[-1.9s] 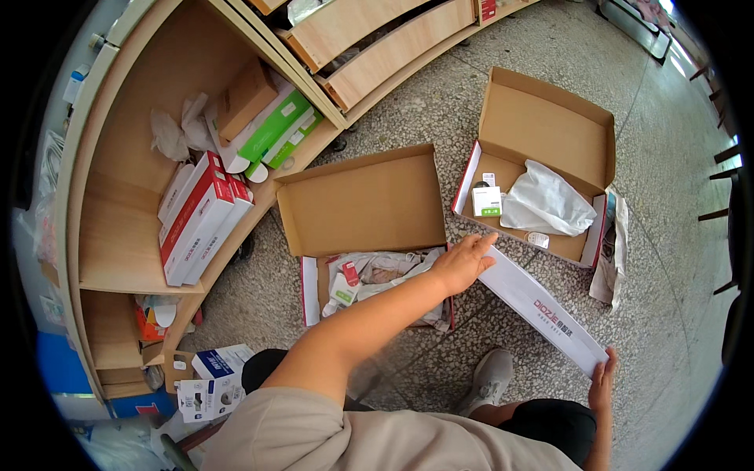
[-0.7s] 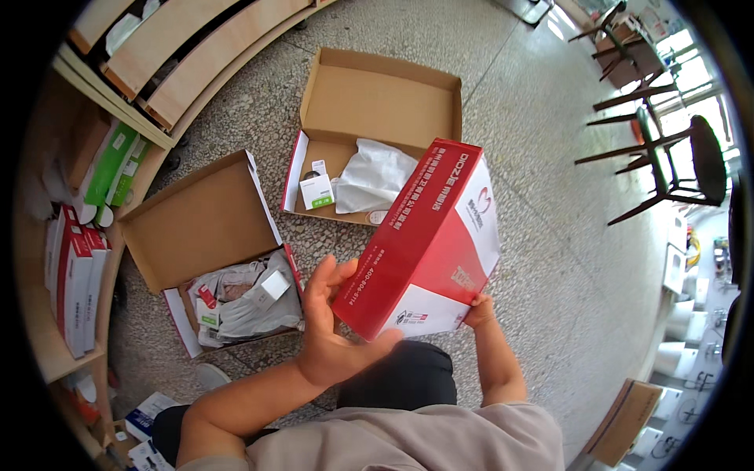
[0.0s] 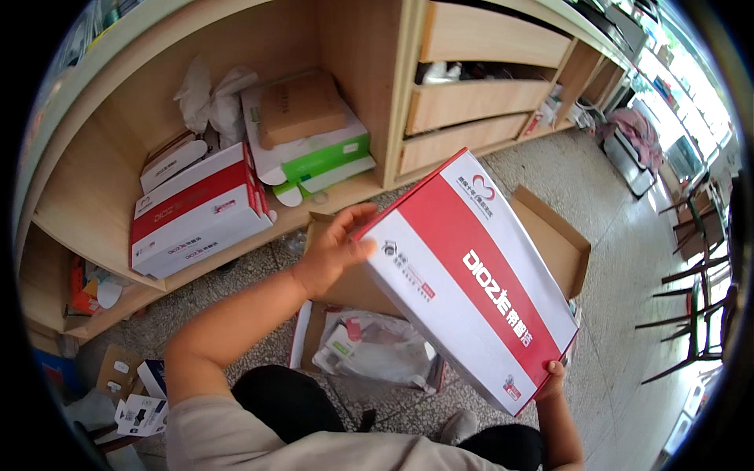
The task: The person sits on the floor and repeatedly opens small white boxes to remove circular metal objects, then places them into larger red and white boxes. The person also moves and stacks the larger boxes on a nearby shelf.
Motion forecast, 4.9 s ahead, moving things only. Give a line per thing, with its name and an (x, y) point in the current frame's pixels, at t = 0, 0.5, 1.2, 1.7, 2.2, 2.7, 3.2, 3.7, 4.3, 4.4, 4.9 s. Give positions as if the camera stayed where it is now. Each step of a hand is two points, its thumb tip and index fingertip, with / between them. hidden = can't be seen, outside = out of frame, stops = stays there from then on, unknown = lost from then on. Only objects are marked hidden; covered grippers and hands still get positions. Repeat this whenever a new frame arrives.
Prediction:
red and white DIOZJE box: (474, 280) (377, 229) (355, 216) (354, 217) (352, 216) (331, 171) (337, 153) (337, 153) (337, 153) (337, 153) (323, 158)
small brown cardboard box: (300, 108) (307, 108) (222, 105) (140, 127) (158, 157) (165, 161) stops
left hand: (370, 236)/(375, 205) (295, 131)/(307, 118) (200, 123)/(213, 96) (127, 166)/(127, 136) (212, 134)/(215, 115) (204, 164)/(196, 142) (308, 229)/(315, 197) (311, 225)/(315, 200) (313, 224)/(318, 201) (312, 224)/(317, 202) (292, 287)/(281, 271)
right hand: (552, 363)/(533, 338) (471, 332)/(454, 312) (456, 314)/(439, 291) (453, 314)/(437, 290) (451, 319)/(436, 294) (398, 236)/(388, 226) (383, 213)/(360, 214) (373, 266)/(367, 258) (368, 266)/(361, 262) (363, 261)/(355, 259) (368, 175)/(365, 174)

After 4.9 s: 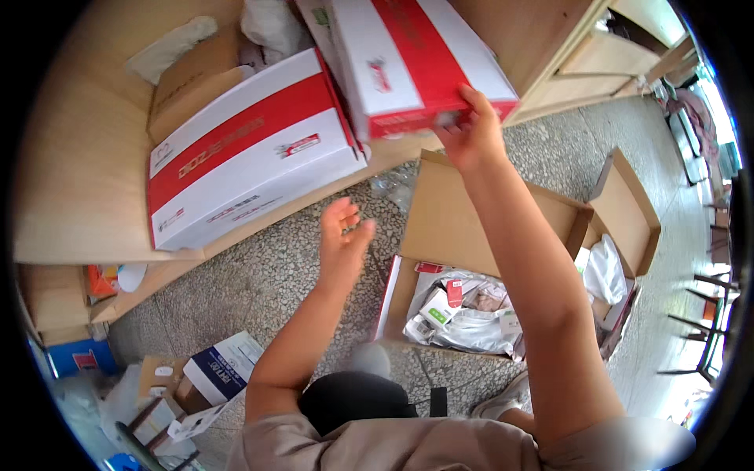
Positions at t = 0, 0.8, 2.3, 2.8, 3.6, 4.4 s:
red and white DIOZJE box: (418, 59) (473, 327) (463, 328) stops
red and white DIOZJE box: (247, 151) (251, 152) (597, 282) (586, 287) (417, 43) outside
red and white DIOZJE box: hidden (240, 181) (240, 181) (240, 181) (240, 181) (254, 147)
left hand: (365, 221)/(348, 200) (247, 176)/(259, 169) (370, 252)/(422, 203) (372, 262)/(421, 212) (376, 152)/(365, 139) (289, 165)/(293, 167)
right hand: (471, 88)/(462, 89) (555, 355)/(538, 331) (644, 214)/(588, 211) (622, 216)/(566, 200) (513, 84)/(502, 90) (396, 73)/(396, 36)

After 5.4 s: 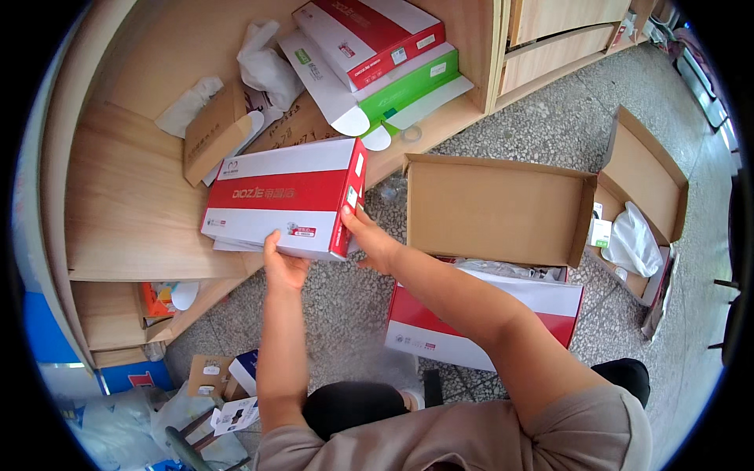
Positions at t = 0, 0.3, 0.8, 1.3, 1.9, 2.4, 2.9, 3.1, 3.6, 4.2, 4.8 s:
red and white DIOZJE box: (283, 198) (283, 202) (277, 207) (270, 211) (287, 207) (351, 35) (354, 20) (359, 28) stops
red and white DIOZJE box with loose lid: (236, 246) (236, 246) (236, 246) (236, 246) (236, 246) (236, 246) (236, 246) (236, 246) (256, 202) (246, 208) (296, 203)
left hand: (275, 231)/(287, 224) (282, 238)/(298, 241) (268, 249)/(276, 234) (228, 285)/(244, 253) (229, 281)/(250, 246) (294, 77)/(324, 74) (362, 254)/(363, 241) (314, 266)/(323, 268) (302, 236)/(309, 232) (305, 217)/(323, 223) (391, 309)/(387, 305)
right hand: (343, 207)/(351, 205) (329, 220)/(348, 226) (330, 213)/(351, 203) (356, 217)/(362, 170) (375, 214)/(376, 164) (434, 60)/(453, 32) (390, 93)/(377, 57) (373, 137)/(368, 95) (372, 208)/(360, 198) (332, 135)/(329, 123) (529, 266)/(532, 243)

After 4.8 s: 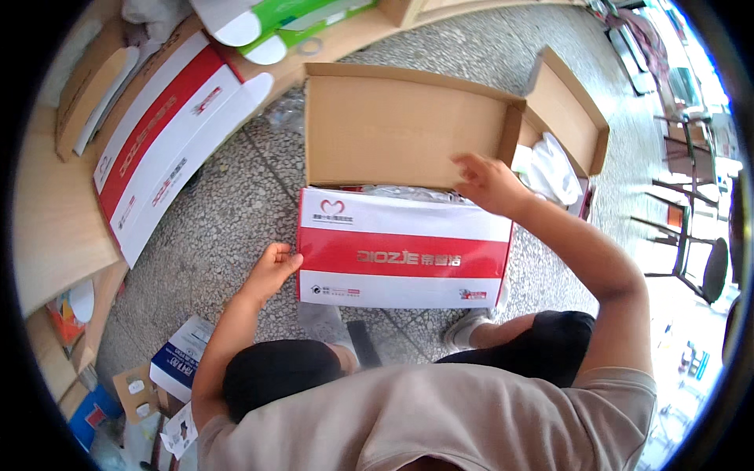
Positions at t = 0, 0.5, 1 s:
red and white DIOZJE box: (403, 251) (401, 250) (437, 165)
left hand: (298, 255)/(292, 251) (302, 276)/(303, 271) (159, 216)/(200, 183)
right hand: (459, 191)/(458, 165) (491, 263)/(479, 247) (552, 239)/(518, 203)

